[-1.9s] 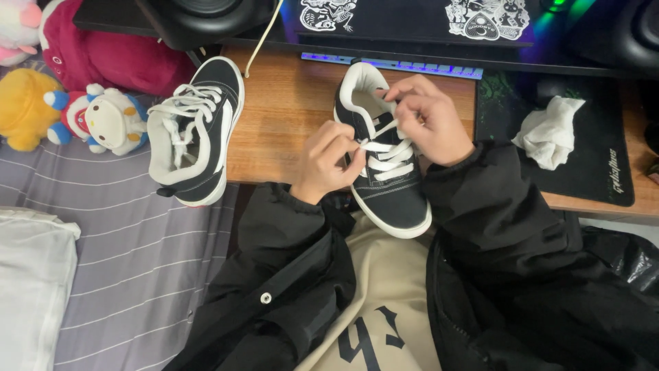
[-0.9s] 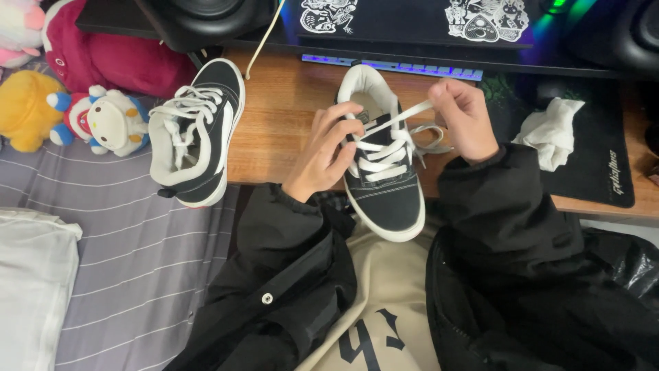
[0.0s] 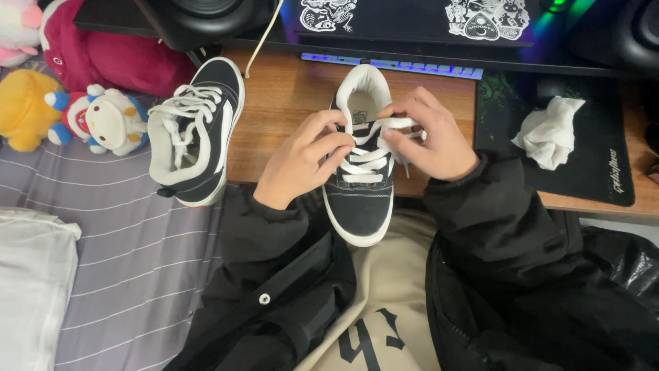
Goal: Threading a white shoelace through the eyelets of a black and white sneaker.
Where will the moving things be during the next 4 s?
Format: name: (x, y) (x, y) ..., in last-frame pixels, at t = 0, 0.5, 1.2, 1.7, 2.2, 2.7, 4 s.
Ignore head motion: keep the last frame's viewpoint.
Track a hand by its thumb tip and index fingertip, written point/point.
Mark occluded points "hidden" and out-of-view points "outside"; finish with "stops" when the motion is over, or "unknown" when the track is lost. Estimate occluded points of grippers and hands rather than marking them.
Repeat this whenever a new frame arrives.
white shoelace: (373, 138) (373, 140) (357, 158) (355, 159) (355, 158) (356, 160) (371, 146)
left hand: (347, 148)/(351, 145) (351, 150)/(342, 148) (342, 150)/(345, 144) (340, 140)/(336, 141) (342, 146)/(336, 145) (334, 144)/(335, 144) (342, 145)/(345, 142)
right hand: (384, 131)/(383, 115) (382, 124)/(381, 112) (357, 145)/(358, 135) (353, 138)/(358, 137) (353, 143)/(357, 139) (350, 140)/(353, 139) (394, 115)/(393, 99)

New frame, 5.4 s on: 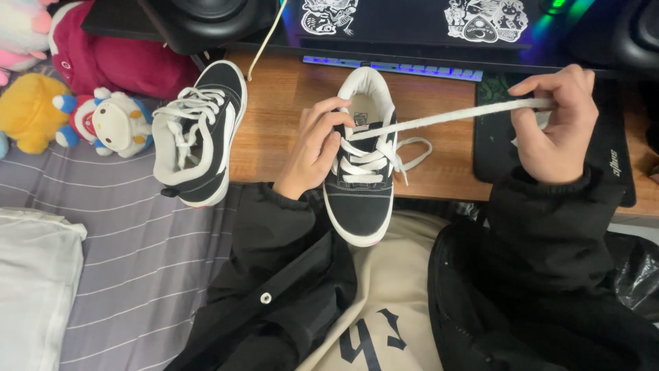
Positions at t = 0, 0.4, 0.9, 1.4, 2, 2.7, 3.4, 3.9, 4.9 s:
white shoelace: (389, 134) (395, 131) (402, 143) (393, 146) (387, 141) (385, 143) (383, 142) stops
left hand: (335, 130)/(353, 128) (324, 127)/(334, 117) (361, 139)/(360, 143) (357, 133)/(354, 124) (361, 123)/(362, 93) (353, 121)/(366, 96) (352, 124)/(360, 99) (359, 101)/(358, 97) (353, 109)/(348, 120)
right hand: (523, 105)/(515, 95) (600, 79)/(575, 58) (585, 83)/(526, 88) (406, 127)/(406, 100) (387, 82)/(387, 78) (380, 94)/(388, 86) (371, 94)/(381, 87) (366, 93)/(377, 85) (386, 78)/(375, 91)

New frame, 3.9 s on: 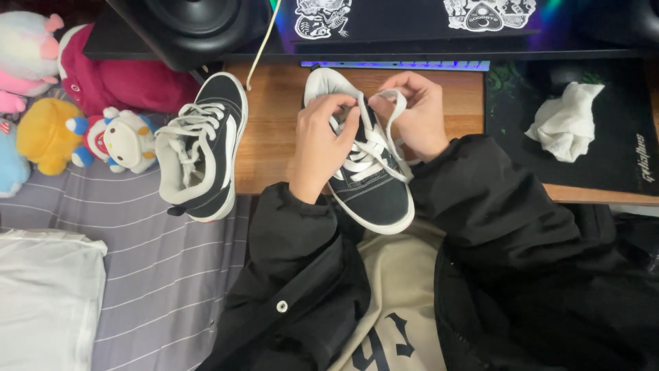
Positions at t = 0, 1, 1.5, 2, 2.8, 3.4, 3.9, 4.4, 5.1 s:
white shoelace: (383, 146) (381, 146) (376, 146) (370, 141) (366, 133) (365, 134) (361, 137) (361, 138) (370, 141)
left hand: (358, 108)/(356, 104) (352, 116)/(347, 127) (324, 113)/(332, 122) (280, 113)/(277, 123) (339, 123)/(343, 109) (341, 119)/(343, 121) (331, 120)/(336, 124) (315, 127)/(319, 130) (359, 118)/(350, 105)
right hand: (365, 98)/(376, 89) (385, 80)/(375, 94) (408, 77)/(376, 87) (403, 83)/(375, 88) (410, 94)/(417, 90) (413, 85)/(424, 105) (417, 92)/(423, 100) (398, 96)/(404, 95) (407, 92)/(392, 90)

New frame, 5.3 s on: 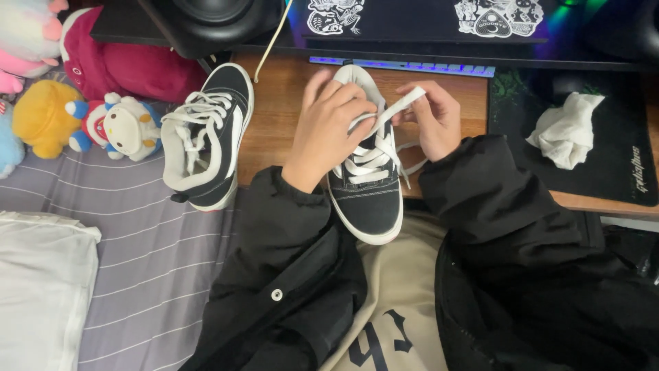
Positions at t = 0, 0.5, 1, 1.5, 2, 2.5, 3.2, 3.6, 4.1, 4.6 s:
black and white sneaker: (364, 157) (366, 154) (365, 154) (365, 153) (364, 154) (363, 154) (360, 154) (376, 156) (396, 159) (398, 156)
white shoelace: (377, 138) (379, 139) (374, 136) (370, 132) (366, 132) (368, 129) (374, 142) (392, 135) (420, 139) (423, 139)
left hand: (374, 119)/(371, 113) (367, 112)/(362, 127) (356, 106)/(355, 124) (337, 97)/(336, 100) (306, 90)/(314, 93) (299, 66)/(294, 68) (330, 127)/(349, 117) (349, 131)/(357, 126) (390, 98)/(367, 131) (383, 96)/(381, 117)
right hand: (417, 93)/(401, 90) (407, 97)/(401, 91) (397, 104)/(398, 93) (390, 105)/(393, 91) (382, 117)/(384, 99) (389, 114)/(377, 97) (464, 145)/(469, 146) (518, 112)/(516, 117) (578, 140)/(555, 156) (538, 165)/(526, 160)

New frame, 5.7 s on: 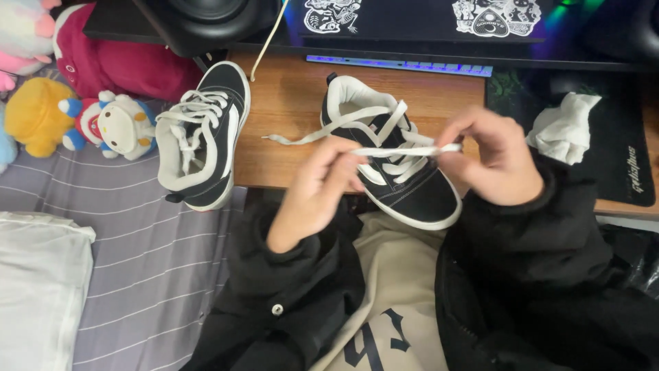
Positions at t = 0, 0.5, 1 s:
white shoelace: (395, 149) (360, 153) (353, 177)
left hand: (352, 158)/(362, 157) (271, 198)/(286, 209) (266, 165)/(269, 211)
right hand: (441, 149)/(441, 147) (399, 152)/(386, 137) (378, 179)/(376, 173)

